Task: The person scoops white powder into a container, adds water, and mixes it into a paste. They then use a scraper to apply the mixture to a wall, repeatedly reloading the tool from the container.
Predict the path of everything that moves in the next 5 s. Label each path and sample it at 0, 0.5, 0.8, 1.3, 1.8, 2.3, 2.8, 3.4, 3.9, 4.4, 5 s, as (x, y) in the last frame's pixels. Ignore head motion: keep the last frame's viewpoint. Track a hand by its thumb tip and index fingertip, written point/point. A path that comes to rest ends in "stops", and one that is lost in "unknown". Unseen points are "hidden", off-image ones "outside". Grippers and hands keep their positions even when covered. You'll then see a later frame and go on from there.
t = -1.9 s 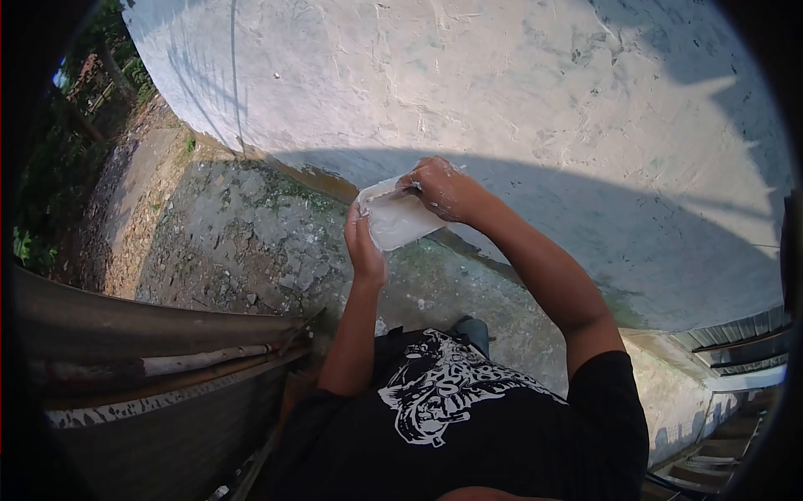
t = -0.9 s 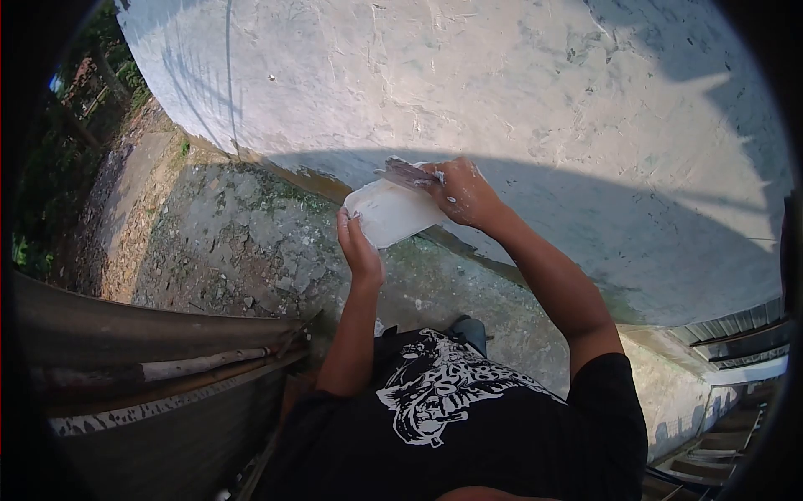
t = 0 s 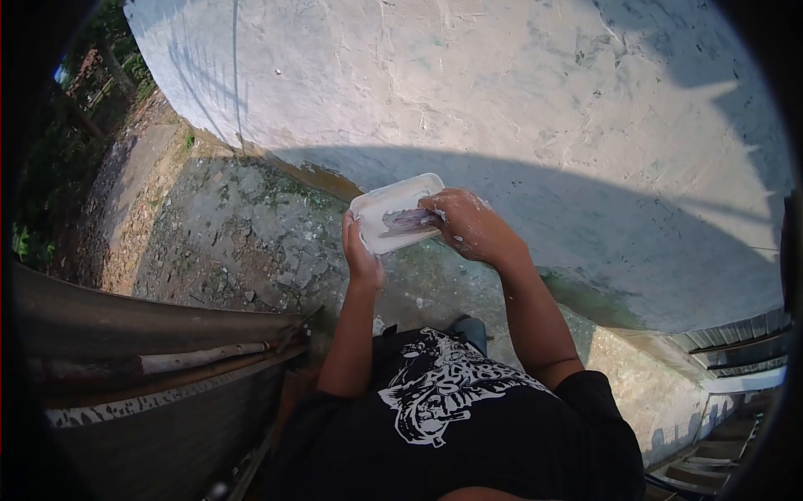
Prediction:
white rectangular plastic container: (395, 209) (387, 198) (388, 202) (392, 219) (390, 205) (381, 199) (378, 192) (389, 196) (400, 186) (449, 188) (486, 206)
flat paste-covered scraper: (412, 220) (384, 220) (380, 210) (386, 192) (403, 231) (408, 222) (419, 236) (455, 186) (440, 215) (544, 199) (558, 213)
left hand: (351, 219)/(362, 202) (339, 203)/(356, 188) (338, 203)/(361, 186) (346, 211)/(365, 193) (341, 210)/(357, 197) (333, 210)/(354, 191) (332, 200)/(349, 185) (344, 209)/(360, 191) (351, 198)/(366, 183) (408, 204)/(405, 189) (456, 220)/(442, 207)
right hand: (440, 222)/(425, 205) (409, 223)/(398, 210) (410, 210)/(398, 197) (413, 196)/(401, 187) (429, 233)/(412, 227) (425, 236)/(411, 224) (432, 270)/(424, 251) (466, 185)/(461, 174) (449, 215)/(449, 198) (553, 217)/(557, 203) (577, 219)/(571, 210)

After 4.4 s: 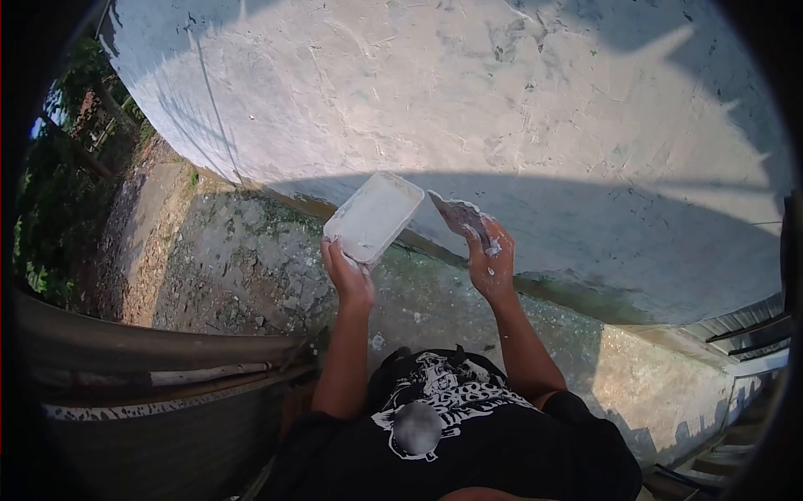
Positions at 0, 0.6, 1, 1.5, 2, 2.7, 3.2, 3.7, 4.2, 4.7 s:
white rectangular plastic container: (374, 218) (415, 229) (411, 235) (385, 253) (371, 261) (356, 282) (355, 267) (357, 271) (351, 273) (348, 276)
flat paste-covered scraper: (459, 217) (471, 230) (442, 256) (378, 246) (365, 260) (343, 277) (359, 292) (354, 286) (363, 289) (339, 282)
left hand: (333, 240)/(336, 225) (380, 247)/(373, 236) (375, 251)/(370, 233) (350, 265)/(345, 248) (333, 275)/(332, 257) (311, 291)/(316, 270) (310, 285)/(320, 265) (319, 288)/(323, 269) (311, 292)/(316, 272) (308, 291)/(311, 273)
right hand: (473, 234)/(474, 219) (496, 233)/(486, 225) (467, 249)/(451, 244) (405, 250)/(392, 243) (400, 264)/(379, 259) (372, 281)/(353, 275) (407, 293)/(378, 297) (387, 281)/(366, 273) (385, 279)/(364, 270) (365, 280)/(346, 267)

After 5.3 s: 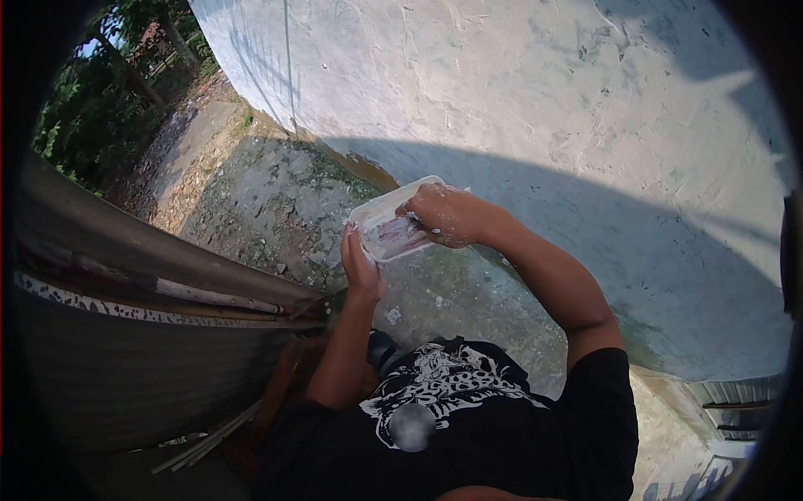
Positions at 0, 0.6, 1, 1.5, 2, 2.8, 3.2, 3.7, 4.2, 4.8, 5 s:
white rectangular plastic container: (398, 220) (411, 231) (409, 222) (416, 207) (420, 205) (430, 202) (431, 213) (429, 229) (435, 227) (442, 228) (443, 228)
flat paste-covered scraper: (397, 230) (395, 208) (406, 195) (426, 180) (424, 155) (423, 223) (423, 209) (424, 198) (432, 214) (434, 217) (435, 205)
left hand: (353, 229)/(363, 215) (357, 230)/(368, 215) (363, 225)/(369, 211) (371, 211)/(376, 199) (373, 208)/(378, 195) (383, 206)/(392, 193) (391, 211)/(401, 194) (389, 221)/(400, 207) (393, 222)/(402, 207) (406, 217)/(416, 203) (408, 214)/(421, 201)
right hand: (421, 227)/(408, 217) (420, 204)/(402, 196) (432, 198)/(416, 190) (453, 183)/(442, 170) (448, 169)/(444, 156) (459, 224)/(441, 213) (454, 211)/(435, 196) (455, 203)/(440, 192) (468, 220)/(450, 207) (469, 228)/(453, 220) (466, 217)/(451, 206)

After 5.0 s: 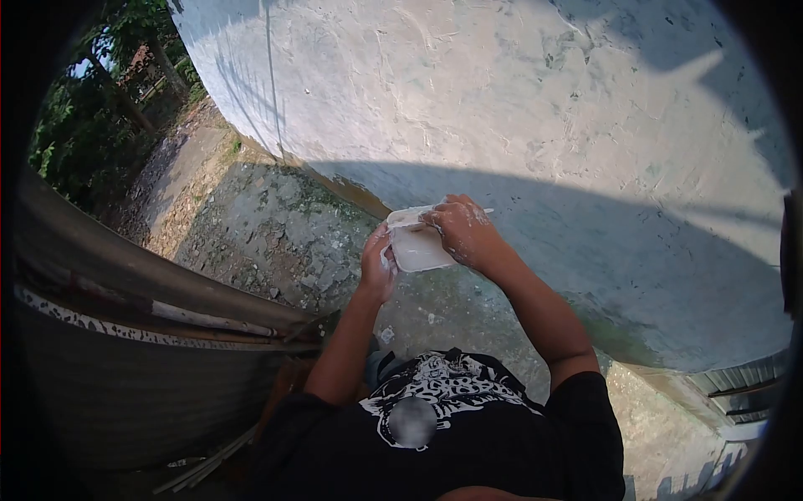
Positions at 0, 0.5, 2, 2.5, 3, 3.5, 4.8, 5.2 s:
white rectangular plastic container: (422, 243) (417, 234) (406, 239) (406, 233) (415, 246) (409, 244) (409, 229) (409, 235)
flat paste-covered scraper: (412, 222) (402, 241) (396, 213) (410, 248) (403, 221) (397, 225) (438, 200) (438, 209)
left hand: (387, 231)/(399, 219) (377, 229)/(392, 215) (366, 236)/(379, 224) (368, 241)/(377, 229) (376, 247)/(382, 232) (362, 243)/(372, 232) (361, 230)/(370, 220) (379, 231)/(387, 222)
right hand: (442, 231)/(426, 221) (431, 251)/(417, 248) (425, 215)/(408, 202) (436, 247)/(423, 240) (433, 220)/(421, 213) (424, 224)/(411, 215) (451, 207)/(452, 199) (440, 214)/(450, 203)

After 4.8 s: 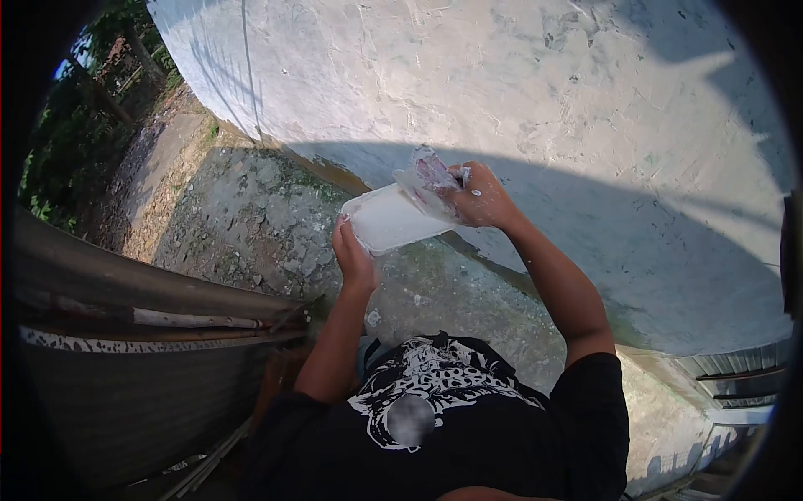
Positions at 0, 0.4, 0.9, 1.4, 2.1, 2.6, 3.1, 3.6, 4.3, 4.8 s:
white rectangular plastic container: (395, 218) (396, 224) (399, 209) (393, 209) (398, 203) (399, 194) (388, 203) (398, 201) (378, 211) (370, 222)
flat paste-covered scraper: (428, 188) (427, 198) (410, 242) (440, 250) (444, 214) (436, 231) (441, 212) (427, 245) (459, 184) (390, 208)
left hand: (344, 220)/(354, 208) (363, 222)/(371, 210) (350, 222)/(362, 211) (347, 216)/(361, 206) (361, 213)/(372, 202) (350, 206)/(365, 195) (350, 219)/(363, 207) (351, 216)/(366, 206) (329, 227)/(338, 210) (335, 230)/(341, 222)
right hand: (442, 195)/(442, 186) (430, 203)/(441, 190) (431, 255)/(421, 244) (455, 269)/(449, 257) (454, 218)/(450, 205) (449, 233)/(441, 222) (449, 238)/(450, 226) (433, 273)/(428, 252) (491, 199)/(476, 169) (414, 223)/(409, 209)

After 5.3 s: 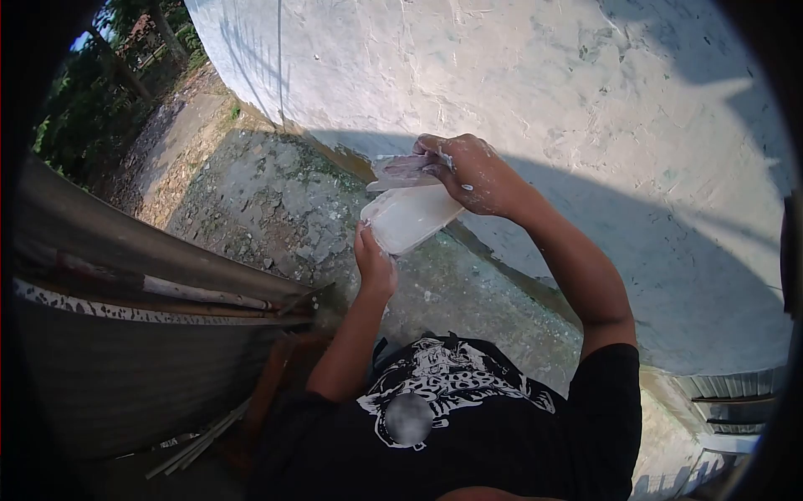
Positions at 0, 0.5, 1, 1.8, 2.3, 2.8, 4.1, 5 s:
white rectangular plastic container: (412, 214) (413, 207) (404, 199) (408, 209) (409, 213) (390, 200) (380, 201) (332, 134)
flat paste-covered scraper: (403, 172) (410, 193) (411, 219) (398, 195) (402, 196) (425, 213) (376, 173) (319, 129)
left hand: (363, 223)/(374, 211) (370, 213)/(375, 200) (362, 206)/(370, 194) (368, 213)/(374, 197) (364, 209)/(371, 197) (346, 209)/(356, 199) (337, 201)/(347, 189) (301, 133)/(313, 128)
right hand: (434, 170)/(421, 146) (442, 196)/(428, 186) (444, 212)/(424, 204) (428, 198)/(419, 190) (445, 202)/(426, 190) (445, 200)/(432, 192) (414, 174)/(398, 158) (345, 131)/(332, 122)

